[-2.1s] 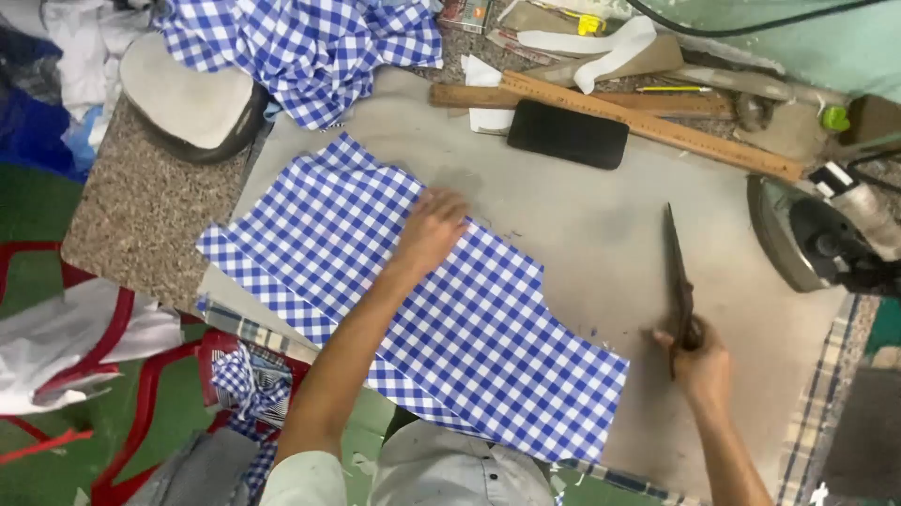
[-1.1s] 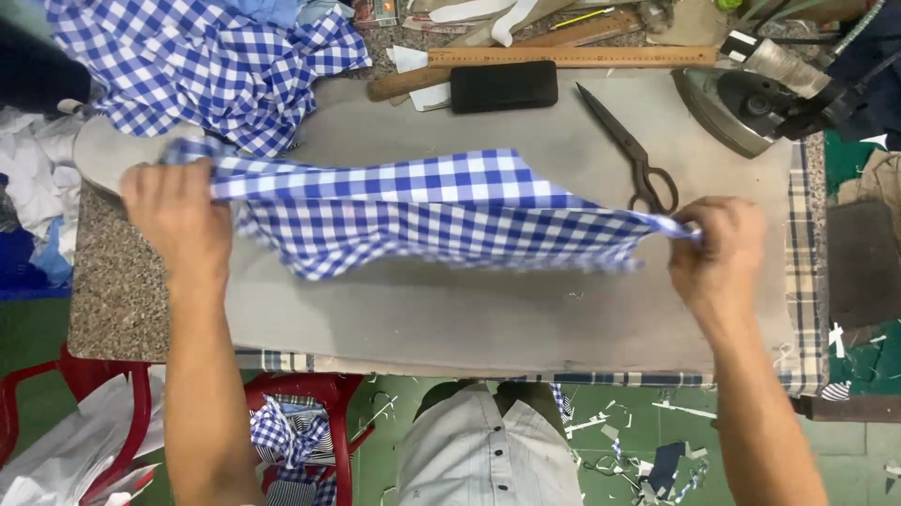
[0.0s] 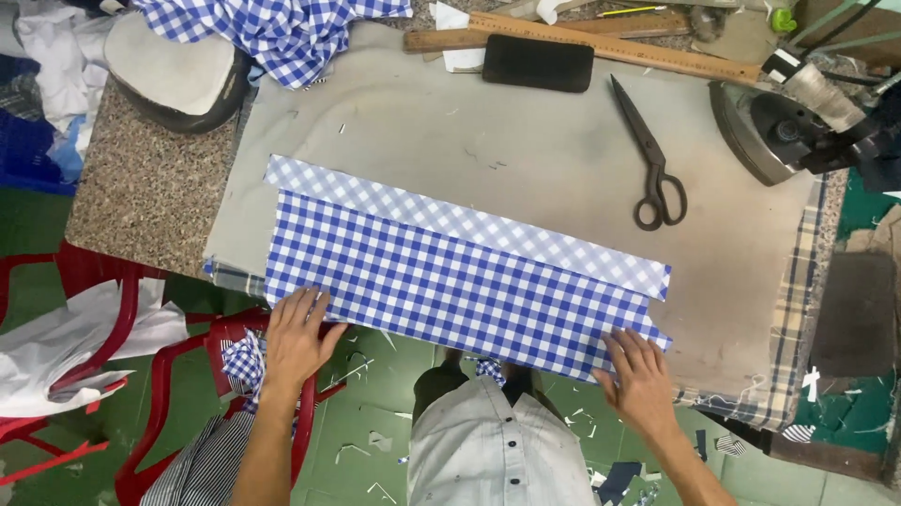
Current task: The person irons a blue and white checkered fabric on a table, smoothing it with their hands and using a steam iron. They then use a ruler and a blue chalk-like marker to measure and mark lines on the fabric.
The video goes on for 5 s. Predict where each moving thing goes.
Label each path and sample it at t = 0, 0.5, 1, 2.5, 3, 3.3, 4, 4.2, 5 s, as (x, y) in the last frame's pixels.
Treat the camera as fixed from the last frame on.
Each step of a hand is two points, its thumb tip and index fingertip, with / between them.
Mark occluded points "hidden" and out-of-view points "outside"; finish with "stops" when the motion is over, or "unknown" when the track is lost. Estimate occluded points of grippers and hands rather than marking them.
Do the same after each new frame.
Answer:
blue and white checkered fabric panel: (465, 274) (452, 278) (452, 278) (439, 292) (453, 289) stops
steam iron: (777, 129) (777, 129) (777, 129) (777, 129) (777, 129) (777, 129) (787, 238) (721, 279) (767, 244)
left hand: (345, 323)/(327, 293) (335, 301)/(315, 267) (379, 241)/(364, 210) (314, 234)/(321, 233) (327, 213)/(328, 191) (503, 299)/(491, 285) (558, 347)/(556, 314) (543, 312)/(543, 284) (635, 361)/(622, 316)
right hand: (591, 371)/(605, 337) (567, 369)/(588, 330) (580, 335)/(605, 303) (560, 324)/(558, 311) (622, 255)/(640, 225) (697, 152)/(706, 135) (802, 212)/(842, 206) (743, 265)/(760, 252) (716, 291)/(738, 275)

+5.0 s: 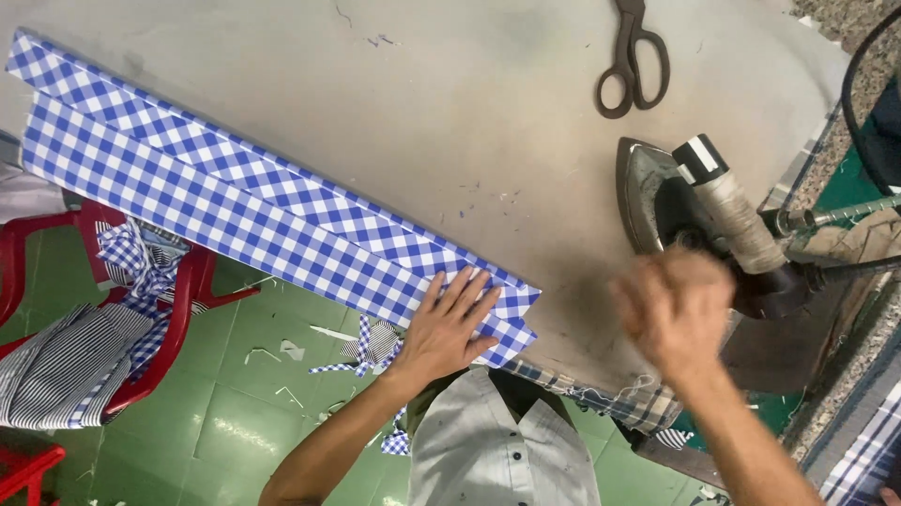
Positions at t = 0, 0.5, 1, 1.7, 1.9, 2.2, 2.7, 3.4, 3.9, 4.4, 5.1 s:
blue and white checkered fabric panel: (268, 204) (268, 204) (271, 217) (283, 218) (286, 219) (291, 220) (292, 222) (290, 224) (288, 225) (285, 223) (272, 221)
steam iron: (704, 228) (704, 228) (704, 228) (704, 228) (704, 228) (704, 228) (704, 228) (704, 228) (704, 228) (704, 228) (655, 286)
left hand: (500, 341)/(500, 284) (502, 335)/(502, 280) (496, 320)/(505, 279) (512, 316)/(505, 264) stops
right hand: (612, 278)/(640, 264) (509, 386)/(511, 350) (504, 290)/(514, 278) (517, 274)/(524, 263) (510, 303)/(516, 274) (516, 308)/(519, 273) (517, 307)/(521, 272) (519, 308)/(521, 271) (516, 310)/(517, 272) (520, 304)/(525, 269) (666, 288)/(690, 239)

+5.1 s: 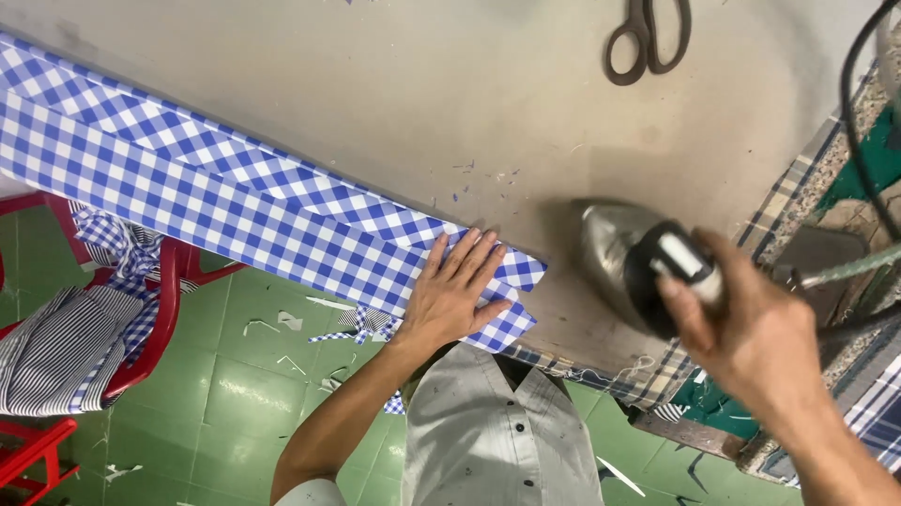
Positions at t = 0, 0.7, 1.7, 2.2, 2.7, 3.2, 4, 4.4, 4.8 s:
steam iron: (662, 274) (602, 283) (562, 266) (558, 263) (556, 264) (529, 247) (521, 243) (478, 221) (471, 223)
left hand: (512, 304)/(504, 244) (503, 293)/(503, 240) (472, 275)/(464, 220) (451, 266)/(435, 210) (450, 262)/(435, 203) (394, 234)/(384, 180) (389, 230)/(377, 181) (388, 230)/(376, 180) (364, 223)/(345, 170)
right hand: (676, 285)/(705, 229) (566, 325)/(600, 273) (525, 311)/(556, 253) (526, 309)/(556, 253) (527, 312)/(555, 253) (494, 283)/(534, 243) (487, 285)/(524, 233) (444, 262)/(482, 212) (517, 321)/(492, 256)

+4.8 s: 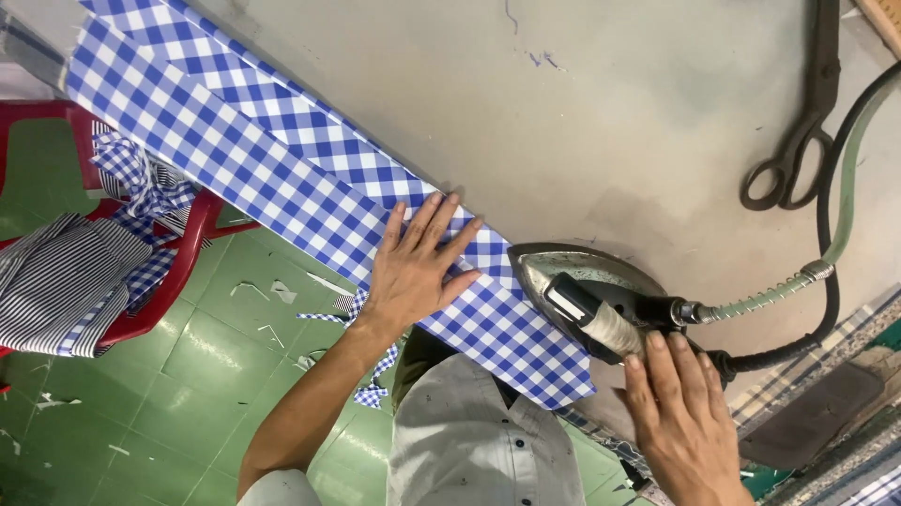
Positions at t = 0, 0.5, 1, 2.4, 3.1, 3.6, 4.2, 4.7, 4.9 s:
steam iron: (598, 305) (598, 302) (573, 283) (550, 261) (531, 247) (500, 220) (497, 246) (497, 243) (499, 237)
left hand: (484, 271)/(481, 216) (479, 266)/(482, 215) (474, 260)/(474, 203) (436, 232)/(436, 178) (410, 206)/(404, 150) (404, 201)/(402, 152) (393, 196)/(392, 148) (181, 152)/(141, 108) (428, 220)/(423, 163)
right hand: (616, 405)/(635, 355) (568, 341)/(605, 284) (541, 307)/(587, 282) (524, 288)/(559, 245) (504, 274)/(536, 226) (469, 241)/(506, 199) (456, 250)/(496, 206) (461, 247)/(493, 187) (462, 246)/(490, 188)

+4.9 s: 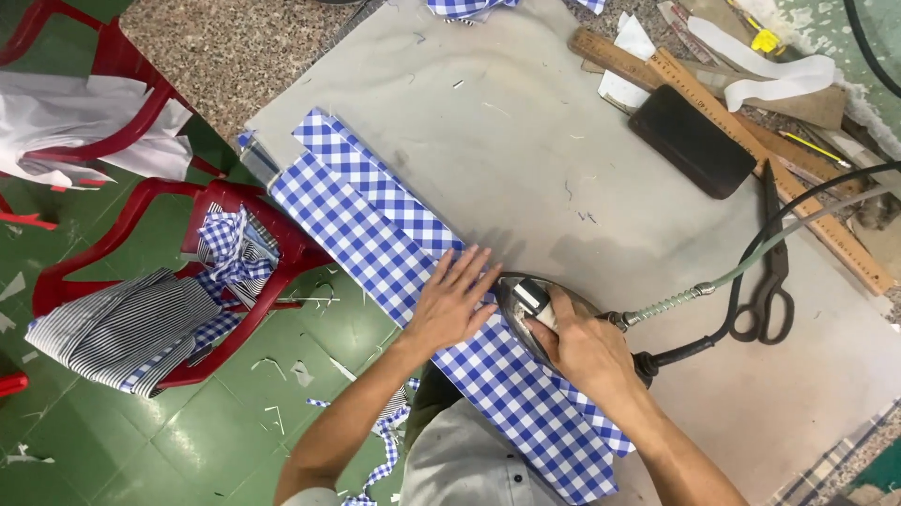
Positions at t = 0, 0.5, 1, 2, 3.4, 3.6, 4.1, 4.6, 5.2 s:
steam iron: (553, 323) (569, 335) (550, 313) (535, 298) (490, 244) (484, 238) (478, 240) (488, 255) (485, 249)
left hand: (500, 306)/(503, 266) (478, 297)/(483, 253) (477, 289)/(481, 249) (459, 270)/(465, 235) (429, 239)/(435, 208) (420, 226)/(423, 190) (409, 212)/(416, 180) (410, 211)/(401, 166) (409, 213)/(399, 166)
right hand: (530, 323)/(550, 289) (547, 344)/(570, 310) (526, 320)/(552, 287) (512, 307)/(543, 277) (464, 251)/(499, 236) (461, 239)/(494, 230) (478, 273)/(492, 229) (460, 249)/(487, 214) (460, 247)/(495, 241)

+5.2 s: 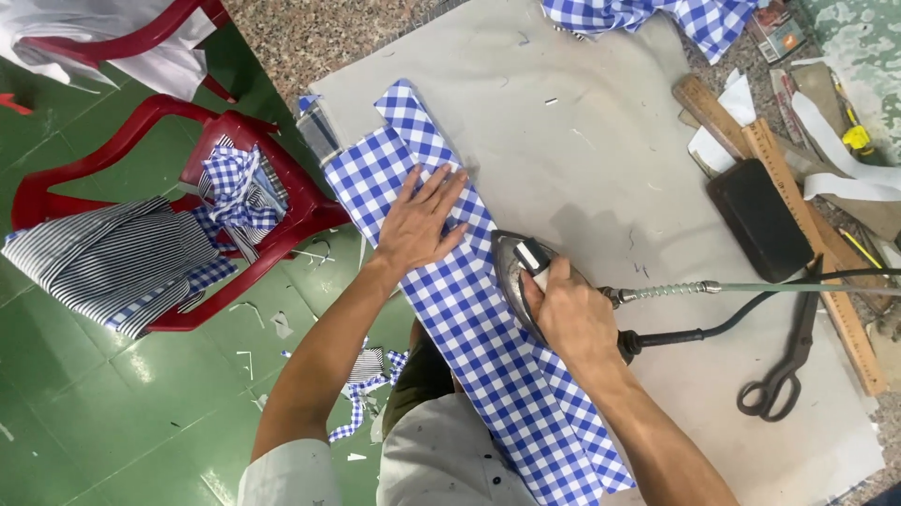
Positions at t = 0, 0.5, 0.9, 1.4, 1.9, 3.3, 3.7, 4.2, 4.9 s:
steam iron: (545, 288) (535, 275) (576, 353) (622, 400) (620, 394) outside outside outside outside
black rectangular block: (760, 219) (760, 219) (760, 219) (760, 219) (758, 224) (593, 428) outside (655, 408) (676, 395)
left hand: (467, 226)/(468, 175) (469, 226)/(468, 178) (512, 306)/(527, 268) (590, 281)/(608, 239) (721, 252)/(765, 215) (550, 421)/(610, 413) (585, 501)/(644, 499) (620, 400)/(647, 394) outside/(613, 500)
right hand: (521, 282)/(555, 281) (509, 260)/(541, 259) (556, 345)/(580, 346) (586, 393)/(606, 386) (578, 389)/(601, 385) outside outside outside (738, 500)/(757, 485)

